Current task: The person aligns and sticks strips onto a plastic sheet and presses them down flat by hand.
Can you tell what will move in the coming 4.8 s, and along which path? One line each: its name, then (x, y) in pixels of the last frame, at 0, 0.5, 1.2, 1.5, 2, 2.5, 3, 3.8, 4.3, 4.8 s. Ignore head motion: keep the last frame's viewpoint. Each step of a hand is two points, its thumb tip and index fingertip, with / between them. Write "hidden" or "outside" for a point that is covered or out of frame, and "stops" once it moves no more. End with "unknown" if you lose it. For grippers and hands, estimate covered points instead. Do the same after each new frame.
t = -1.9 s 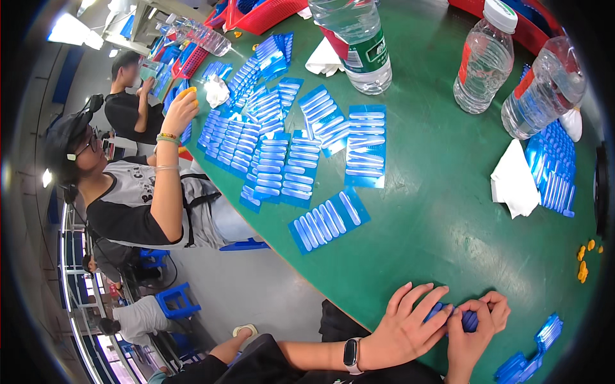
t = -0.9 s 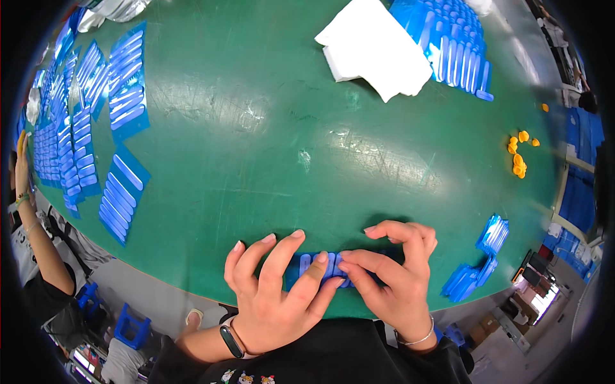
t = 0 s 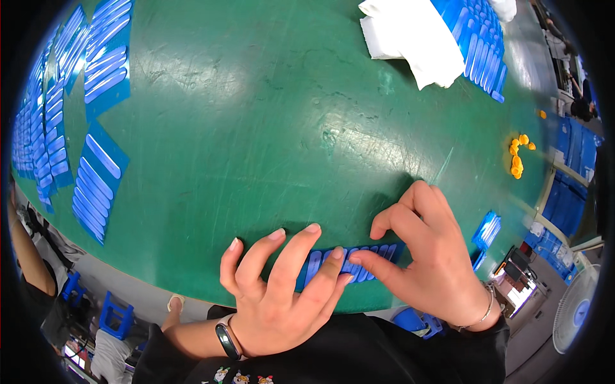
blue plastic sheet with strips: (348, 265) (348, 264) (352, 263) (344, 271) (349, 307) (337, 307) (325, 308) (333, 287) (350, 282) (341, 283)
left hand: (334, 278)/(332, 260) (337, 277)/(338, 259) (337, 274)/(338, 258) (329, 284)/(329, 269) (320, 330)/(323, 301) (308, 320)/(310, 317) (326, 323)/(326, 307) (325, 294)/(317, 280) (342, 314)/(345, 290) (337, 310)/(341, 294)
right hand: (372, 256)/(388, 239) (371, 256)/(393, 244) (376, 266)/(385, 244) (364, 284)/(375, 260) (351, 341)/(355, 320) (377, 331)/(364, 320) (368, 329)/(363, 326) (381, 321)/(391, 315) (380, 300)/(385, 292) (367, 300)/(379, 292)

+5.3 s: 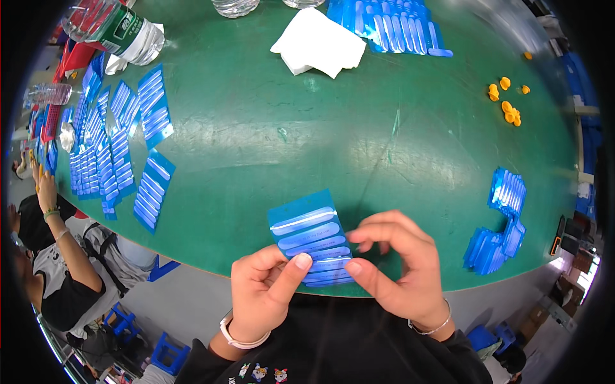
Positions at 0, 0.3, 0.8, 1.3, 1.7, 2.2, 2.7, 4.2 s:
blue plastic sheet with strips: (311, 240) (313, 244) (361, 245) (361, 224) (360, 225) (356, 215) (359, 218) (312, 218)
left hand: (304, 258)/(311, 250) (312, 264)/(316, 255) (341, 267)/(331, 264) (345, 254)/(339, 260) (341, 260)/(342, 255) (334, 244)/(329, 256) (331, 248)/(344, 241) (299, 253)/(249, 178)
right hand: (345, 266)/(360, 246) (340, 268)/(346, 263) (346, 279)/(329, 263) (360, 248)/(352, 253) (350, 247)/(341, 249) (333, 296)/(332, 291) (326, 316)/(330, 304) (357, 219)/(358, 202)

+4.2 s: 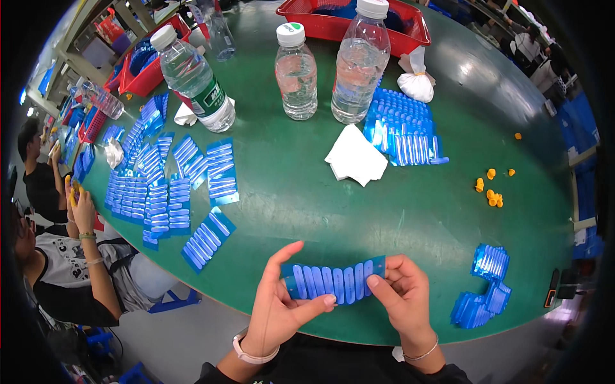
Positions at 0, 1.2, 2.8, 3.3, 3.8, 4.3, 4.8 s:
blue plastic sheet with strips: (333, 282) (340, 289) (399, 243) stops
blue plastic sheet with strips: (208, 239) (208, 239) (208, 239) (208, 239) (208, 239) (238, 244) (282, 277)
left hand: (332, 299)/(301, 248) (339, 305)/(323, 269) unknown
right hand: (372, 280)/(373, 270) (372, 281)/(373, 275) (425, 244)/(438, 233) (448, 190)/(454, 179) (435, 180)/(443, 155) (401, 250)/(407, 226) (345, 273)/(343, 252)

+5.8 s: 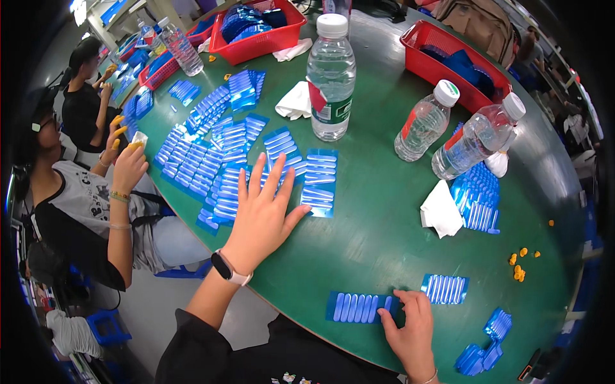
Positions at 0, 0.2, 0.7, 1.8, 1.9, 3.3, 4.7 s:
blue plastic sheet with few strips: (284, 154) (285, 154) (310, 191) (350, 237) (357, 245) (380, 296) (394, 300)
blue plastic sheet with strips: (319, 182) (319, 182) (365, 212) (406, 235) stops
blue adhesive strip: hidden hidden hidden (374, 263) (385, 273) (430, 334) (469, 322)
blue adhesive strip: hidden hidden hidden (314, 261) (323, 273) (367, 337) (455, 295)
left hand: (303, 206)/(291, 175) (312, 206)/(291, 174) (349, 271)/(339, 234) (345, 226)/(335, 212) (356, 237)/(346, 225) (386, 307)/(377, 286) (390, 310)/(398, 311)
right hand: (384, 313)/(398, 294) (397, 315)/(411, 298) (382, 269)/(393, 239) (397, 280)/(404, 249) (392, 287)/(401, 251) (382, 349)/(439, 308) (404, 334)/(481, 314)

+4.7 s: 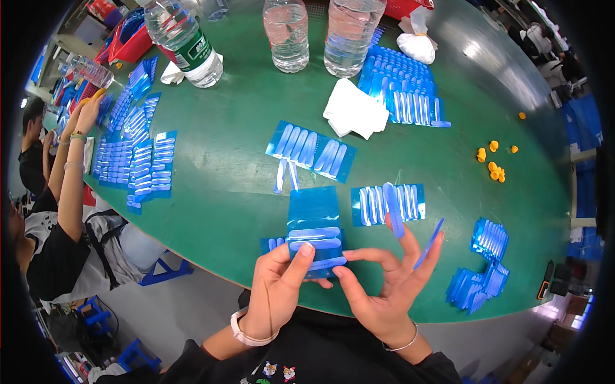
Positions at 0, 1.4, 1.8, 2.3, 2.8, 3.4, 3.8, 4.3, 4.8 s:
blue plastic sheet with few strips: (314, 230) (331, 245) (336, 246) (336, 248) (337, 243) (339, 242) (338, 238) (332, 236) (345, 244)
blue adhesive strip: (429, 244) (428, 210) (435, 209) (433, 211) (431, 212) (432, 216) (433, 220) (456, 220) (435, 219)
blue adhesive strip: (393, 209) (399, 203) (407, 198) (408, 199) (408, 200) (412, 200) (416, 201) (438, 197) (404, 202)
blue adhesive strip: (325, 263) (349, 267) (344, 267) (343, 270) (345, 269) (346, 270) (345, 270) (346, 272) hidden
left hand: (307, 244)/(328, 244) (324, 274)/(341, 255) (330, 286)/(342, 264) (337, 283)/(347, 264) (339, 279)/(347, 264) (339, 278)/(347, 266) (337, 277)/(348, 262) (333, 270)/(344, 254) (342, 270)/(349, 259)
right hand: (344, 273)/(440, 229) (381, 261)/(428, 206) (374, 263)/(436, 203) unknown

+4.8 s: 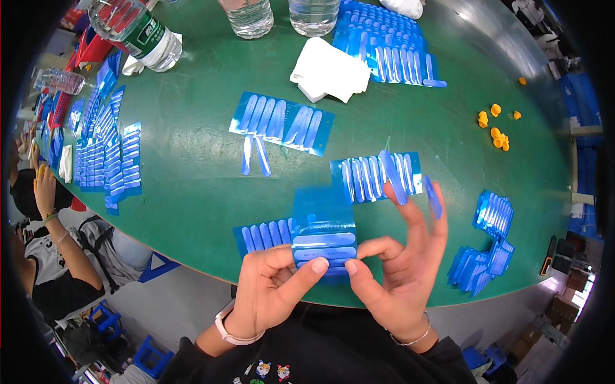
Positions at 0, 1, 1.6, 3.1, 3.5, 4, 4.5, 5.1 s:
blue plastic sheet with few strips: (324, 231) (309, 235) (309, 223) (325, 222) (327, 216) (324, 228) (322, 224) (283, 219)
blue adhesive strip: (432, 197) (400, 193) (373, 198) (416, 198) (417, 202) (416, 200) (414, 201) (405, 210)
blue adhesive strip: (393, 177) (358, 184) (341, 188) (327, 225) (332, 230) (329, 226) (324, 228) (352, 226)
left hand: (322, 262)/(331, 248) (318, 252)/(314, 246) (314, 255)/(306, 250) (307, 260)/(310, 254) (311, 264)/(311, 256) (315, 267)/(313, 256) (307, 259)/(305, 256) (284, 240)/(291, 230)
right hand: (356, 262)/(433, 186) (345, 257)/(396, 187) (343, 257)/(366, 194) (355, 252)/(413, 189) (356, 254)/(413, 192) (358, 251)/(413, 191) (353, 255)/(412, 191) (343, 282)/(402, 199)

